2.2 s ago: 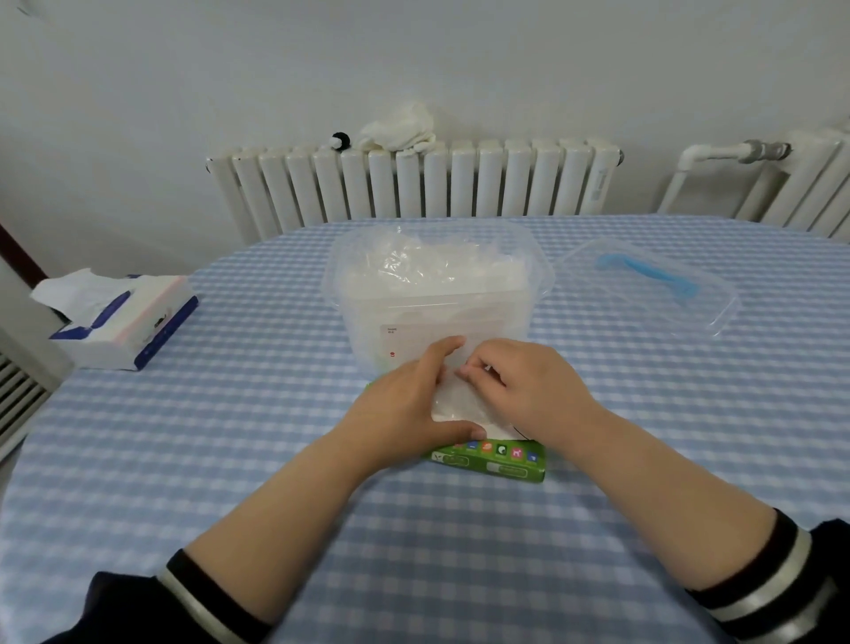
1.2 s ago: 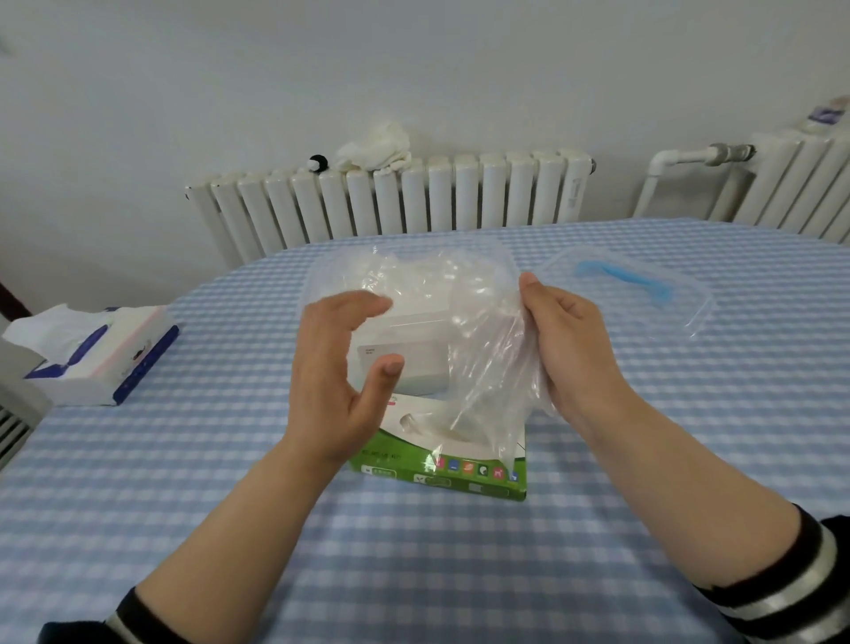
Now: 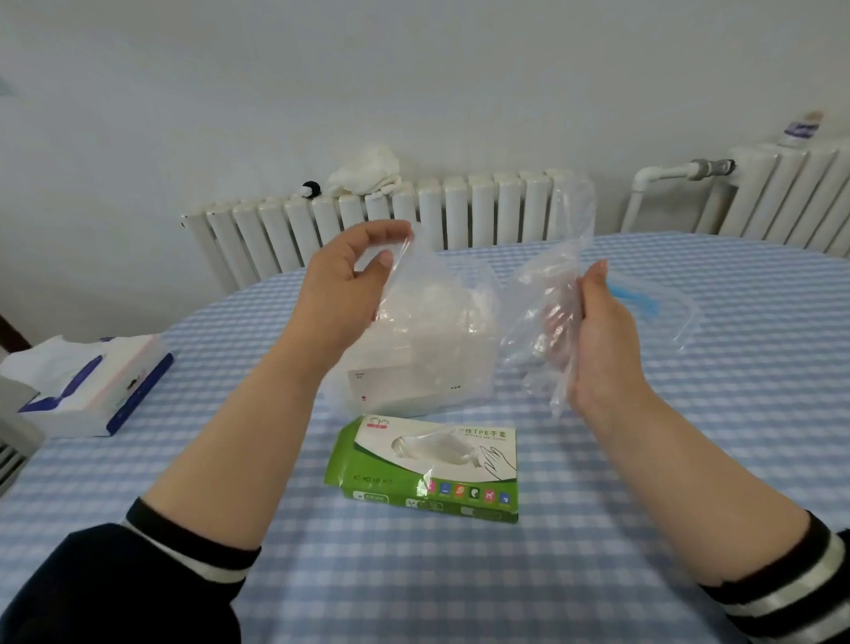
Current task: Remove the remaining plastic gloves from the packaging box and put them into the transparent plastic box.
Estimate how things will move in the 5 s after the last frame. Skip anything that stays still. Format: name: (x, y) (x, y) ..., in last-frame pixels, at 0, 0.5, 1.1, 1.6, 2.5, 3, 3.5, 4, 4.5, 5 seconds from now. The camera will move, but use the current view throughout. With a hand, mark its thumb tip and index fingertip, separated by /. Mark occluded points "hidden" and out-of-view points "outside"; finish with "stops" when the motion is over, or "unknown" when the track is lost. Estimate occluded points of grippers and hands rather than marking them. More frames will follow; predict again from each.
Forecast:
clear plastic glove: (422, 299) (417, 251) (412, 299) (417, 303) hidden hidden hidden hidden hidden hidden
clear plastic glove: (547, 305) (480, 491) (475, 475) (490, 380) (434, 236) (381, 298) (390, 321) (386, 315) hidden hidden
clear plastic glove: (438, 449) (438, 449) (438, 449) (438, 449) (438, 449) (438, 449) (438, 449) (438, 449) (438, 449) (424, 439)
left hand: (381, 253)/(406, 227) (358, 236)/(370, 197) (377, 328)/(345, 301) (359, 240)/(364, 253) (371, 205)/(357, 186) (324, 279)/(327, 286) (342, 340)/(333, 325) (342, 330)/(332, 308) (395, 375)/(411, 358) (450, 475)/(433, 385)
right hand: (588, 261)/(549, 293) (423, 418)/(409, 426) (425, 405)/(410, 405) (486, 305)/(463, 301) (555, 271)/(575, 241) (400, 319)/(393, 323) (417, 361)/(425, 361) (417, 299)/(412, 300) (405, 459)/(404, 435) (417, 419)/(429, 425)

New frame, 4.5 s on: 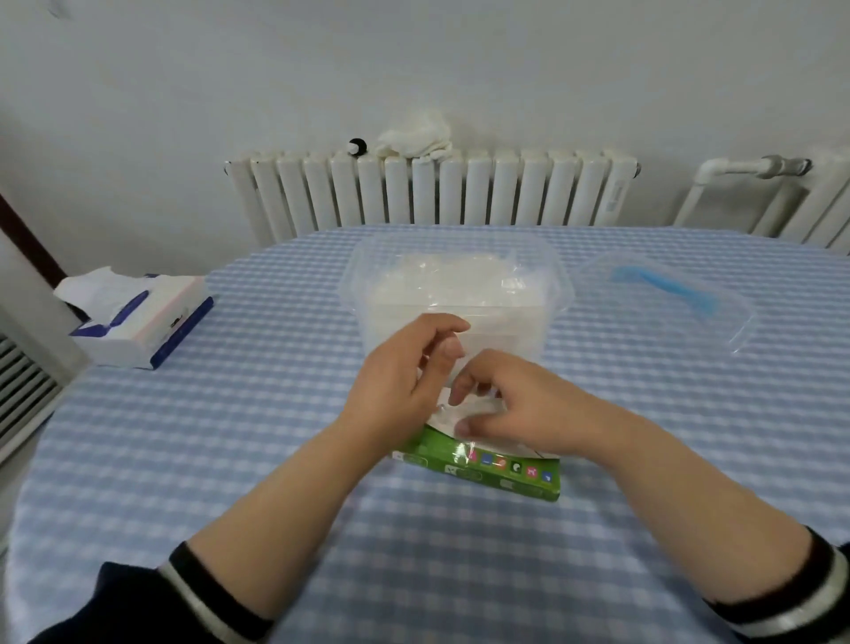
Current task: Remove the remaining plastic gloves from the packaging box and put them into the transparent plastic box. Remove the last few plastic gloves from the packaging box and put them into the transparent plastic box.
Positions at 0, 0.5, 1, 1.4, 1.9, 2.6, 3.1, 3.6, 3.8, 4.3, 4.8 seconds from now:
clear plastic glove: (462, 412) (467, 410) (510, 351) (541, 336) (623, 231) (431, 276) (440, 286) (449, 278) (449, 278) hidden hidden
clear plastic glove: hidden hidden hidden (483, 403) (483, 403) (483, 403) (483, 403) (483, 403) (483, 403) (480, 399) (522, 322)
left hand: (457, 341)/(472, 326) (493, 448)/(482, 357) (492, 449)/(471, 373) (458, 330)/(490, 356) (514, 193)/(540, 201) (403, 256)/(407, 219) (400, 300)/(407, 291) (378, 272)/(384, 273) (351, 241)/(379, 247) (509, 423)/(487, 340) (499, 398)/(482, 364)
right hand: (452, 426)/(452, 403) (462, 389)/(473, 397) (559, 275)/(546, 312) (585, 257)/(575, 293) (594, 266)/(624, 268) (446, 305)/(450, 278) (460, 308)/(457, 300) (524, 221)/(512, 223) (515, 272)/(509, 274) (473, 379)/(479, 378) (560, 253)/(528, 287)

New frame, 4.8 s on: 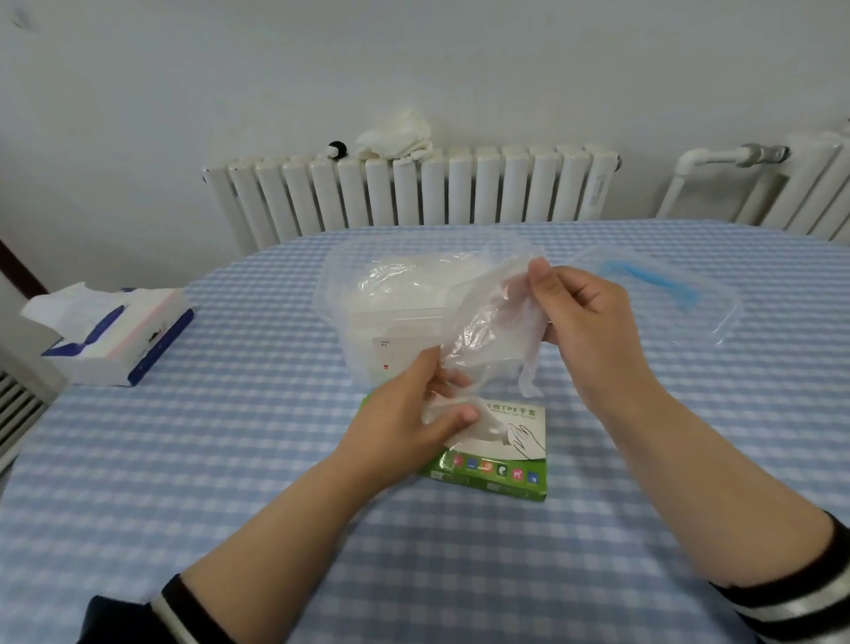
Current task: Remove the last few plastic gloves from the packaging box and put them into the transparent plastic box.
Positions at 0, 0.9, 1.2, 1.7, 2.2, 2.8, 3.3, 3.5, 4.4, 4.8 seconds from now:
clear plastic glove: (494, 325) (600, 224) (472, 228) (419, 273) (414, 274) (414, 274) hidden hidden hidden hidden
clear plastic glove: (475, 422) (475, 422) (475, 422) (475, 422) (475, 422) (475, 422) (458, 414) (471, 390) (534, 224) (454, 238)
left hand: (479, 402)/(463, 368) (517, 195)/(518, 157) (409, 198)/(420, 183) (395, 297)/(385, 275) (376, 267)/(373, 258) (427, 333)/(437, 320) (481, 447)/(461, 349) (479, 447)/(457, 352) (505, 208)/(520, 189) (393, 231)/(390, 193)
right hand: (533, 253)/(504, 288) (613, 218)/(658, 183) (474, 295)/(475, 252) (414, 285)/(430, 301) (432, 262)/(449, 278) (457, 343)/(460, 346) (450, 391)/(466, 395) (469, 342)/(477, 351) (539, 276)/(570, 269) (414, 293)/(419, 267)

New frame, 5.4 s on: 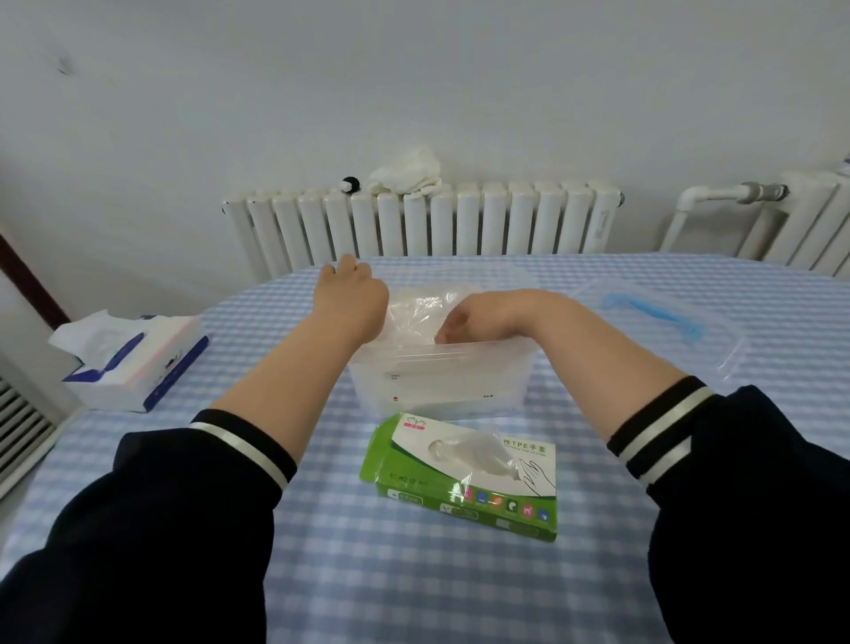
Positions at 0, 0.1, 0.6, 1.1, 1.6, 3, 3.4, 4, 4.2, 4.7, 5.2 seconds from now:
clear plastic glove: (475, 455) (475, 455) (475, 455) (475, 455) (469, 444) (524, 252) (428, 305) (431, 324) (431, 324) (443, 314) hidden
left hand: (367, 304)/(367, 311) (365, 299)/(364, 308) (379, 289)/(384, 304) (393, 348)/(397, 343) (492, 478)/(469, 379) (443, 215)/(471, 205) (387, 263)/(387, 241) (413, 285)/(431, 300) (415, 296)/(399, 323) (408, 302)/(392, 326) (434, 344)/(435, 350)
right hand: (437, 343)/(441, 342) (441, 312)/(450, 317) (470, 333)/(464, 331) (446, 459)/(448, 409) (466, 409)/(478, 416) (518, 332)/(511, 315) (435, 319)/(440, 306) (457, 333)/(464, 345) (453, 347)/(457, 351) (482, 254)/(474, 265) (455, 449)/(448, 417)

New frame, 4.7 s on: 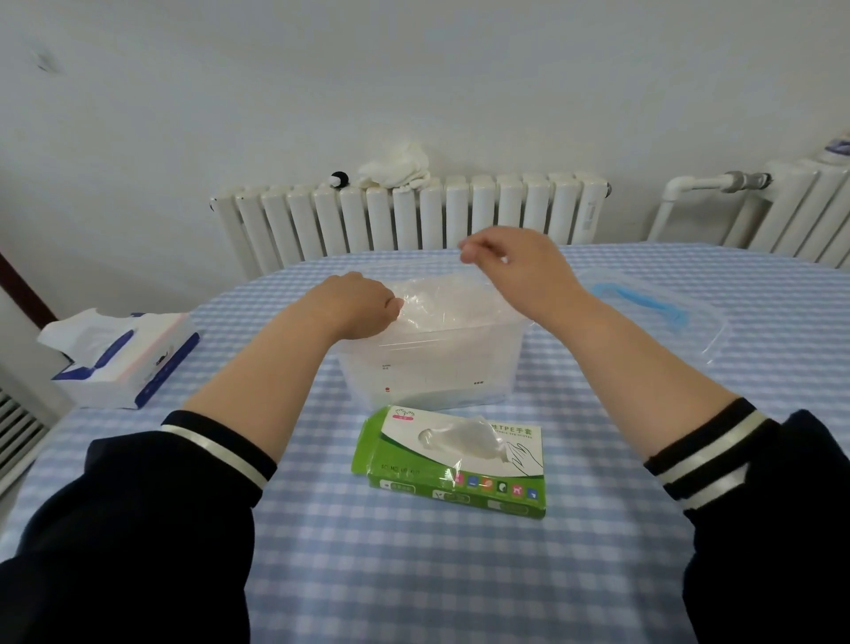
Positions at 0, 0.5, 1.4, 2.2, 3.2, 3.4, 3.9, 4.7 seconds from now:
clear plastic glove: (465, 440) (465, 440) (524, 319) (479, 222) (424, 301) (432, 301) (432, 301) hidden
clear plastic glove: hidden hidden (464, 436) (464, 436) (464, 436) (464, 436) (464, 436) (488, 360)
left hand: (396, 294)/(381, 318) (420, 333)/(422, 339) (493, 464)/(471, 369) (422, 181)/(430, 189) (411, 294)/(413, 323) (406, 283)/(409, 314) (420, 331)/(433, 315) (488, 459)/(459, 393)
right hand: (467, 244)/(460, 255) (443, 436)/(437, 405) (562, 265)/(551, 305) (550, 202)/(542, 207) (443, 320)/(439, 311) (451, 280)/(451, 281) (448, 421)/(448, 400) (510, 314)/(506, 344)

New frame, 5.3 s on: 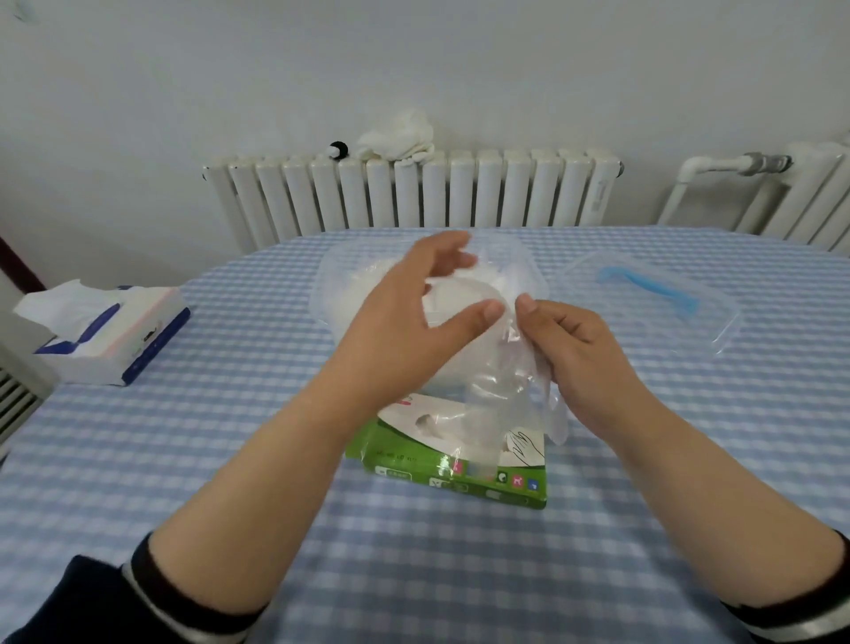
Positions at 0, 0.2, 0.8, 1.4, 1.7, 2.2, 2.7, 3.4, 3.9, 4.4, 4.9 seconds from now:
clear plastic glove: (511, 372) (518, 362) (474, 320) (509, 333) (511, 296) (432, 254) (409, 277) (415, 294) (422, 282) hidden hidden
clear plastic glove: (458, 430) (458, 430) (458, 430) (458, 430) (458, 430) (458, 430) (458, 430) (458, 430) (458, 430) (453, 410) (467, 385)
left hand: (504, 299)/(481, 251) (506, 265)/(496, 280) (481, 246)/(478, 270) (481, 226)/(483, 238) (464, 205)/(463, 190) (348, 240)/(356, 233) (377, 294)/(371, 261) (386, 325)/(377, 299) (372, 242)/(366, 251) (486, 435)/(456, 358) (483, 456)/(448, 368)
right hand: (518, 289)/(506, 351) (534, 287)/(513, 368) (496, 294)/(510, 263) (535, 243)/(525, 264) (478, 242)/(488, 220) (484, 231)/(484, 204) (455, 286)/(434, 303) (450, 320)/(453, 299) (467, 243)/(462, 249) (452, 425)/(464, 406) (458, 324)/(467, 340)

